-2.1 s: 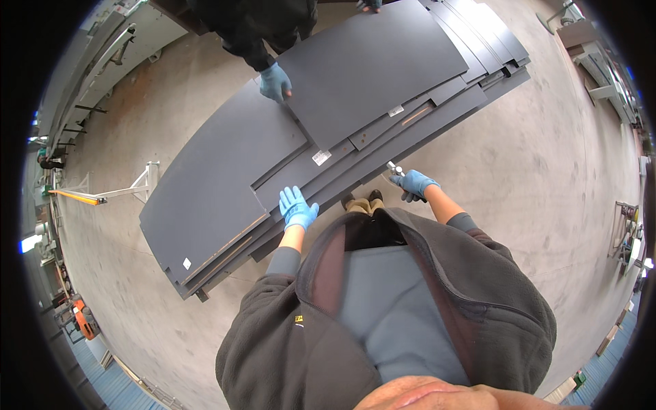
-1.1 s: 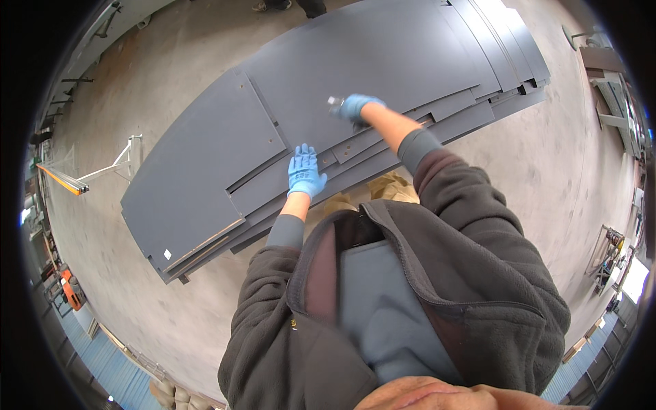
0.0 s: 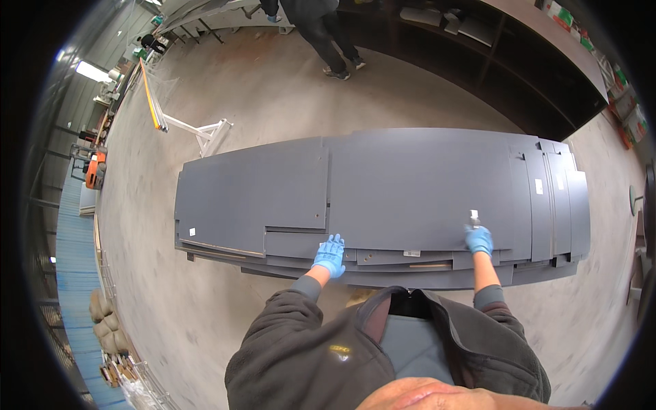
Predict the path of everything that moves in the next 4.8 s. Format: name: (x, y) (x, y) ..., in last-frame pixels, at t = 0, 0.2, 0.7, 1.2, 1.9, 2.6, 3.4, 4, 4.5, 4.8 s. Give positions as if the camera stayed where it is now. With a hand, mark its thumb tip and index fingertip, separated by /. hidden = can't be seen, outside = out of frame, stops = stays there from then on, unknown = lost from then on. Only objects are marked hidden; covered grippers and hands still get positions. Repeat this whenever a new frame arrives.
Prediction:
air blow gun with orange trigger and hose: (475, 223) (507, 236) (491, 241) (515, 234) (502, 230) (482, 262) (445, 270) (454, 260) (444, 260) (448, 256)
left hand: (343, 267)/(341, 239) (344, 268)/(341, 240) (341, 267)/(341, 240) (338, 268)/(336, 241) (336, 272)/(331, 241) (342, 268)/(339, 239) (349, 266)/(338, 240) (357, 295)/(340, 286) (359, 298)/(346, 294) (352, 285)/(339, 280)
right hand: (466, 229)/(472, 237) (498, 236)/(500, 244) (482, 243)/(483, 249) (506, 235)/(509, 242) (494, 232)/(499, 238) (471, 263)/(472, 268) (435, 275)/(438, 279) (446, 263)/(452, 276) (441, 252)/(444, 267) (445, 259)/(447, 265)

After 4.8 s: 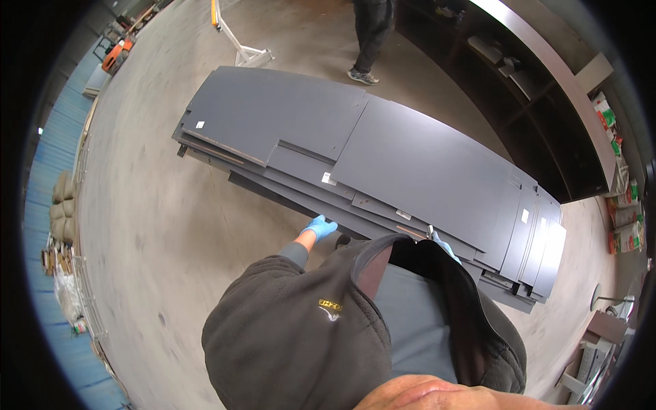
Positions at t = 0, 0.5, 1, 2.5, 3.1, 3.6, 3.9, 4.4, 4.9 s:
air blow gun with orange trigger and hose: (432, 234) (421, 232) (419, 238) (393, 222) (391, 222) (399, 209) (393, 193) (390, 189) (337, 177)
left hand: (335, 225)/(322, 219) (331, 236)/(319, 231) (332, 240)/(323, 238) (332, 238)/(321, 236) (331, 242)/(320, 240) (337, 243)/(326, 241) (332, 256)/(322, 255) (343, 218)/(340, 221) (332, 212)/(333, 217)
right hand: (429, 234)/(427, 242) (421, 239)/(423, 235) (418, 234)/(420, 249) (391, 219)/(398, 236) (389, 218)/(395, 236) (395, 198)/(402, 218) (384, 184)/(395, 198) (378, 187)/(394, 197) (323, 176)/(341, 185)

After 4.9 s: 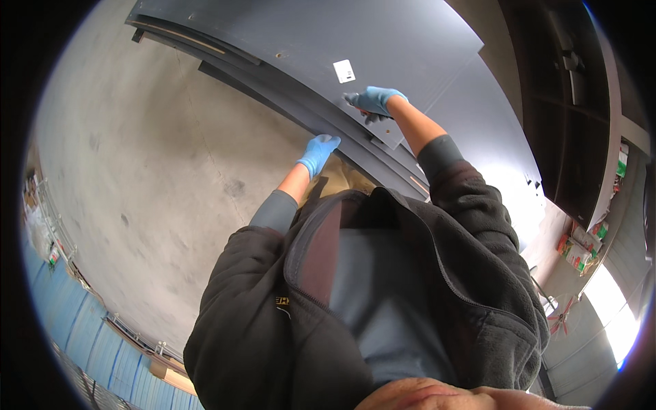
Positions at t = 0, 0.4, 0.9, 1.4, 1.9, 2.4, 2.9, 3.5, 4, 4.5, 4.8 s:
air blow gun with orange trigger and hose: (361, 105) (321, 73) (293, 60) (226, 28) (210, 17) (182, 10) (157, 8) outside outside outside outside
left hand: (339, 138)/(336, 139) (318, 128)/(308, 120) (320, 110)/(319, 84) (245, 69)/(244, 44) (237, 55)/(234, 31) (205, 41)/(213, 25) (192, 24)/(195, 9) (139, 19)/(130, 26) (163, 8)/(150, 1) outside outside
right hand: (342, 97)/(363, 116) (310, 66)/(327, 79) (284, 53)/(302, 68) (219, 25)/(234, 32) (203, 13)/(217, 18) (172, 10)/(188, 15) (152, 8)/(164, 11) outside outside outside outside

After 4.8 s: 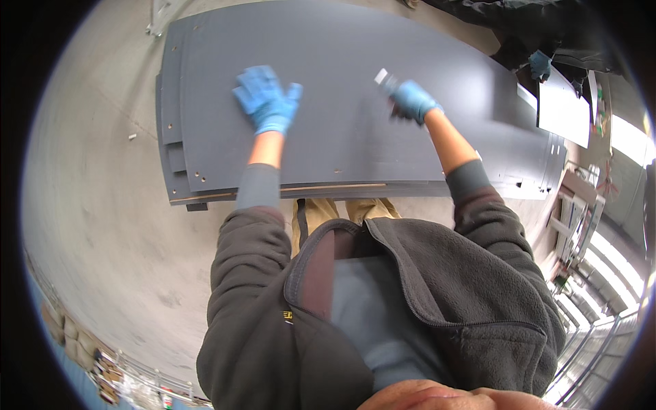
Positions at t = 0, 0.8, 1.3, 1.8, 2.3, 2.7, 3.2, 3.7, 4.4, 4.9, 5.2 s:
air blow gun with orange trigger and hose: (392, 88) (503, 126) (497, 141) (489, 147) (508, 136) (501, 169) (481, 181) (492, 206) (474, 202) (508, 196) (526, 172)
left hand: (301, 93)/(274, 71) (317, 29)/(289, 17) (391, 134)/(393, 109) (418, 191)/(433, 166) (419, 47)/(407, 23) (457, 179)/(470, 167) (466, 147)/(471, 131) (477, 127)/(481, 104) (477, 148)/(483, 126) (489, 185)/(503, 160) (485, 178)/(498, 157)
right hand: (382, 88)/(396, 113) (498, 117)/(489, 133) (486, 139)/(480, 156) (487, 140)/(479, 160) (504, 133)/(493, 144) (502, 163)/(490, 177) (486, 176)/(479, 194) (498, 201)/(486, 212) (475, 193)/(472, 211) (508, 191)/(501, 203) (529, 166)/(522, 177)

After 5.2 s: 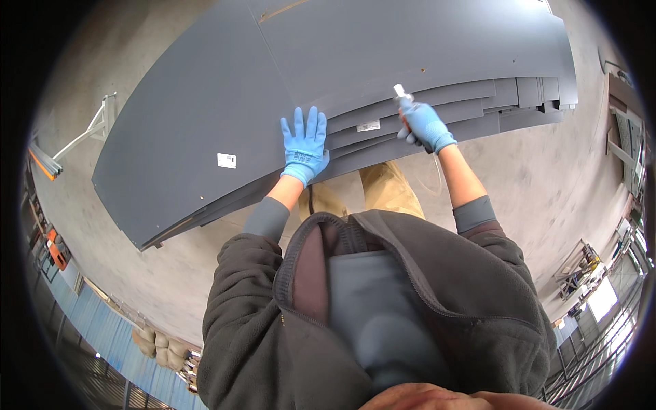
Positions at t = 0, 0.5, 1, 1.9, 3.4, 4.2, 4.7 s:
air blow gun with orange trigger and hose: (405, 105) (375, 106) (501, 83) outside (541, 69) (499, 76) (392, 129)
left hand: (325, 154)/(321, 114) (342, 146)/(329, 110) (345, 147)/(326, 102) (346, 148)/(328, 103) (516, 58)/(512, 42) (464, 125)/(457, 95) (351, 185)/(322, 168)
right hand: (402, 92)/(402, 119) (363, 97)/(380, 124) (488, 67)/(485, 88) outside/(416, 23) (544, 62)/(535, 81) (503, 84)/(493, 85) (381, 114)/(395, 138)

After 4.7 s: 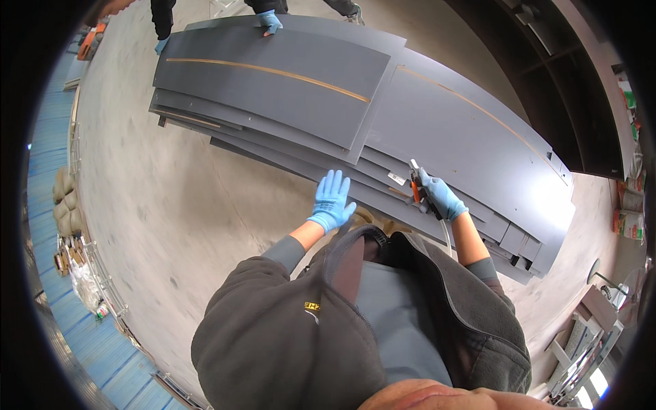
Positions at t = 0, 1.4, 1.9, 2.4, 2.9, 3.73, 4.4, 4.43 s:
air blow gun with orange trigger and hose: (418, 181) (383, 170) (430, 151) (384, 116) (343, 75) (301, 97) (174, 71) (177, 61)
left hand: (354, 205)/(348, 177) (370, 140)/(381, 112) (389, 155)/(404, 134) (352, 200)/(371, 191) (288, 138)/(286, 114) (263, 116)/(272, 94) (158, 89)/(153, 92) (161, 86)/(155, 87)
right hand: (421, 167)/(414, 190) (389, 158)/(384, 179) (441, 139)/(426, 154) (388, 101)/(386, 122) (337, 65)/(337, 85) (301, 86)/(298, 105) (175, 65)/(178, 74) (174, 59)/(177, 69)

